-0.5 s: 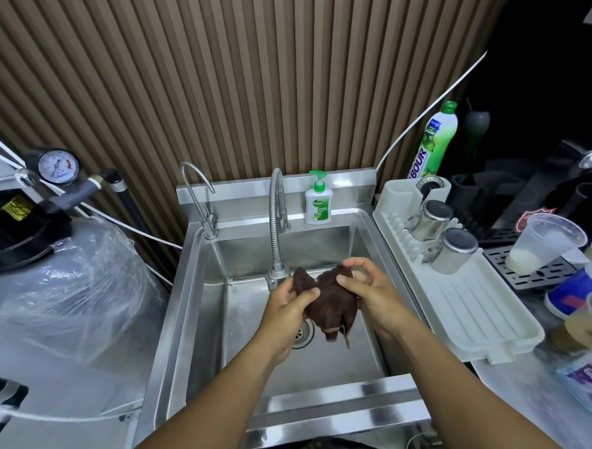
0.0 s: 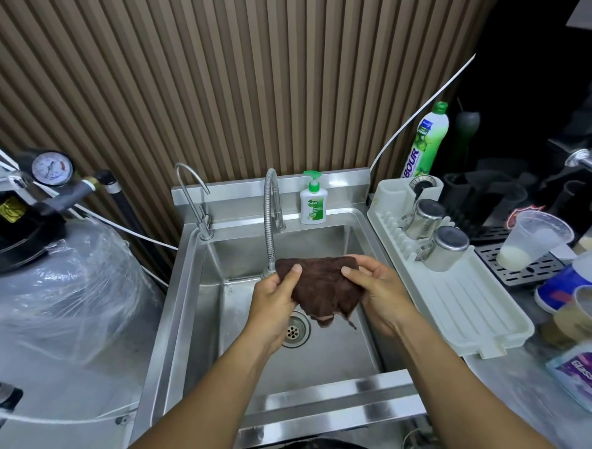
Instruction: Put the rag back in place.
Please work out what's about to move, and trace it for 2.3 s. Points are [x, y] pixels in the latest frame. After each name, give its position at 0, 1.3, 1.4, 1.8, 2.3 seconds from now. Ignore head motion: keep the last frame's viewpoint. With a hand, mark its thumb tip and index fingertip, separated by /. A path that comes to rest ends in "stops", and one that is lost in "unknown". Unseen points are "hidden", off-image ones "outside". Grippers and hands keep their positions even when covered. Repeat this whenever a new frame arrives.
dark brown rag: [321, 288] [478, 304] [477, 302] [466, 300] [463, 299]
left hand: [298, 269]/[307, 270] [460, 278]/[463, 281] [457, 275]/[458, 279] [461, 290]/[442, 285] [456, 311]/[443, 287]
right hand: [340, 272]/[341, 260] [518, 295]/[498, 282] [513, 288]/[491, 272] [489, 294]/[464, 276] [485, 311]/[477, 306]

